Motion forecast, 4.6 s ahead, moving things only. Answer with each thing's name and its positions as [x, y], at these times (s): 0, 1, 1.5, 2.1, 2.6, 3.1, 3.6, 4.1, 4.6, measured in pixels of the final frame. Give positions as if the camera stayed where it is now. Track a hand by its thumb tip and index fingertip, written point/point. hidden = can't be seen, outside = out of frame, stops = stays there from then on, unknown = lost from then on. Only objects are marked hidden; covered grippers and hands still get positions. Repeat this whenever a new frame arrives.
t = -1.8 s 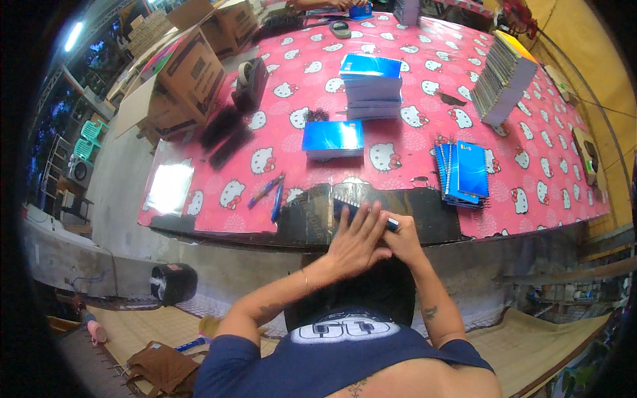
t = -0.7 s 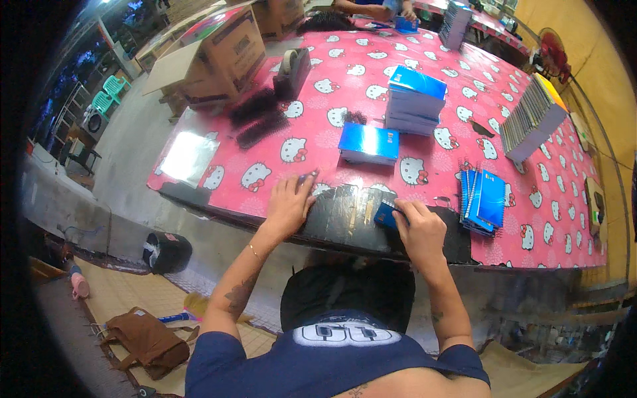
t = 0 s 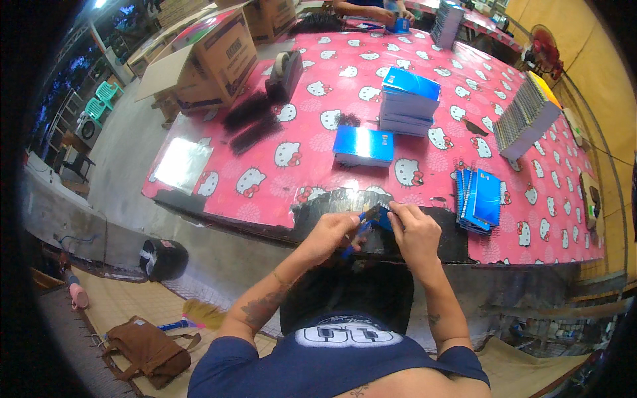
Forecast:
blue spiral notebook: [388, 218] [485, 194] hidden hidden hidden hidden hidden hidden hidden
blue-handled pliers: [361, 228] [290, 191] stops
stack of blue spiral notebooks: [479, 200] [481, 202] [485, 223] [476, 247] [474, 242] [484, 252] [499, 209] [475, 189] [480, 190]
left hand: [358, 220]/[368, 217] [480, 203]/[470, 173] [475, 214]/[483, 188] [455, 249]/[487, 218] [458, 247]/[478, 213] [486, 266]/[504, 226] [494, 183]/[490, 180] [473, 170]/[457, 166] [360, 164]/[363, 148]
right hand: [391, 215]/[393, 205] [511, 202]/[501, 201] [488, 226]/[502, 217] [455, 254]/[500, 253] [448, 244]/[485, 248] [459, 252]/[483, 247] [503, 196]/[498, 190] [478, 172]/[474, 180] [429, 162]/[441, 144]

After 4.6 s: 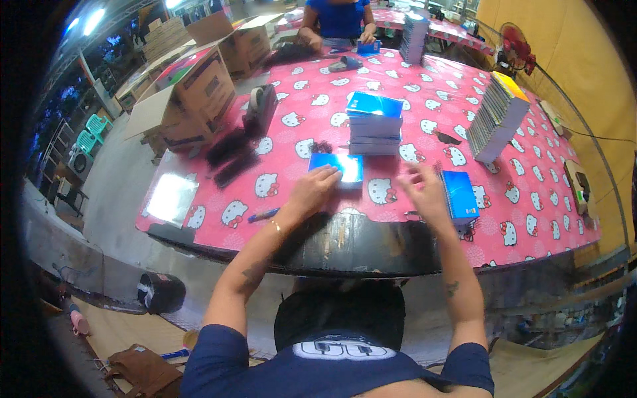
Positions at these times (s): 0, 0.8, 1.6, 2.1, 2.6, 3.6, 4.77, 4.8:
short stack of unbound blue notebooks: [336, 170] [331, 170] [328, 171] [328, 170] [337, 173] [350, 180] stops
blue notebook: hidden hidden hidden hidden [337, 167] [371, 210] [372, 238] [373, 239]
left hand: [340, 188]/[340, 173] [316, 164]/[316, 164] [312, 164]/[310, 164] [312, 163]/[310, 163] [326, 171]/[318, 176] [354, 208]/[358, 198] [263, 174]/[262, 164] [264, 174]/[263, 165]
right hand: [403, 179]/[415, 161] [350, 199]/[360, 175] [347, 206]/[356, 181] [347, 205]/[363, 179] [350, 177]/[364, 165] [382, 222]/[398, 195] [381, 242]/[379, 231] [380, 243]/[379, 232]

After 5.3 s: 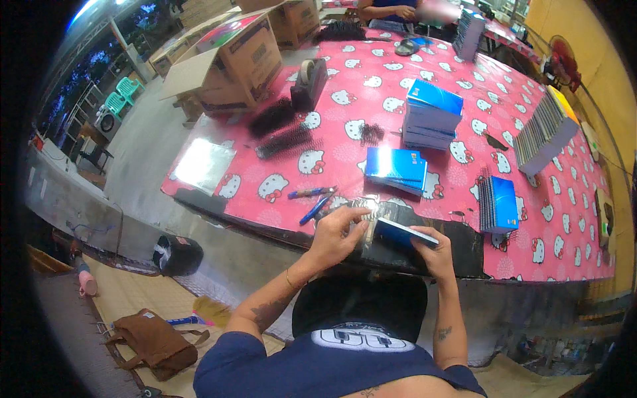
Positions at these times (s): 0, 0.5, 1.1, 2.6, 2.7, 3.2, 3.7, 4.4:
blue-handled pliers: [316, 199] [316, 199] [316, 199] [316, 199] [316, 199] [316, 199] [316, 199] [386, 244]
blue notebook: [405, 235] [406, 235] [415, 241] [419, 246] [411, 239] [424, 232] [414, 233] [408, 233]
black spiral coil: [362, 216] [363, 217] [389, 226] hidden [409, 232] [427, 228] [413, 223] [407, 221]
left hand: [364, 224]/[367, 212] [366, 220]/[367, 212] [391, 235]/[397, 218] [427, 250]/[425, 205] [417, 290]/[422, 247] [423, 266]/[421, 228] [376, 218]/[376, 193] [381, 231]/[390, 238]
right hand: [412, 241]/[411, 230] [411, 241]/[410, 231] [418, 247]/[417, 237] [411, 251]/[411, 235] [412, 253]/[413, 235] [406, 257]/[425, 226] [421, 234]/[423, 221] [412, 229]/[417, 222]

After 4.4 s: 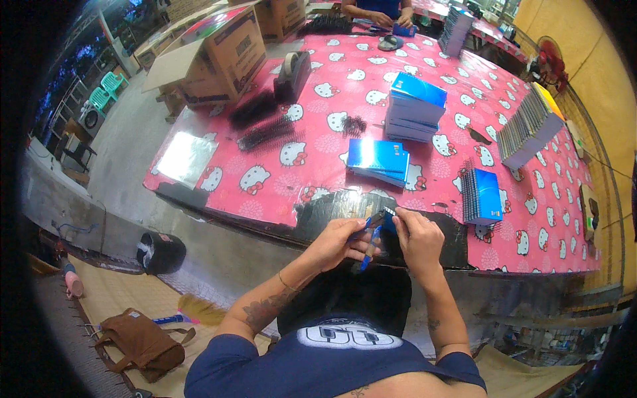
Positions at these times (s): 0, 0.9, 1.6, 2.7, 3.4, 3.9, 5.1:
blue-handled pliers: [370, 233] [303, 185] stops
blue notebook: [392, 223] [485, 193] [491, 195] stops
blue notebook: hidden [377, 155] [400, 219] [399, 228] [398, 228] [398, 225] [398, 231]
black spiral coil: hidden hidden hidden hidden [366, 204] [363, 200] [382, 213]
left hand: [364, 221]/[374, 229] [341, 173]/[339, 154] [387, 215]/[399, 206] [297, 136]/[292, 132] [368, 217]/[369, 208] [363, 204]/[359, 203] [395, 237]/[389, 195]
right hand: [396, 220]/[400, 212] [499, 188]/[504, 189] [410, 236]/[424, 206] [406, 235]/[408, 224] [404, 232]/[404, 222] [403, 233]/[404, 221] [401, 237]/[400, 226]

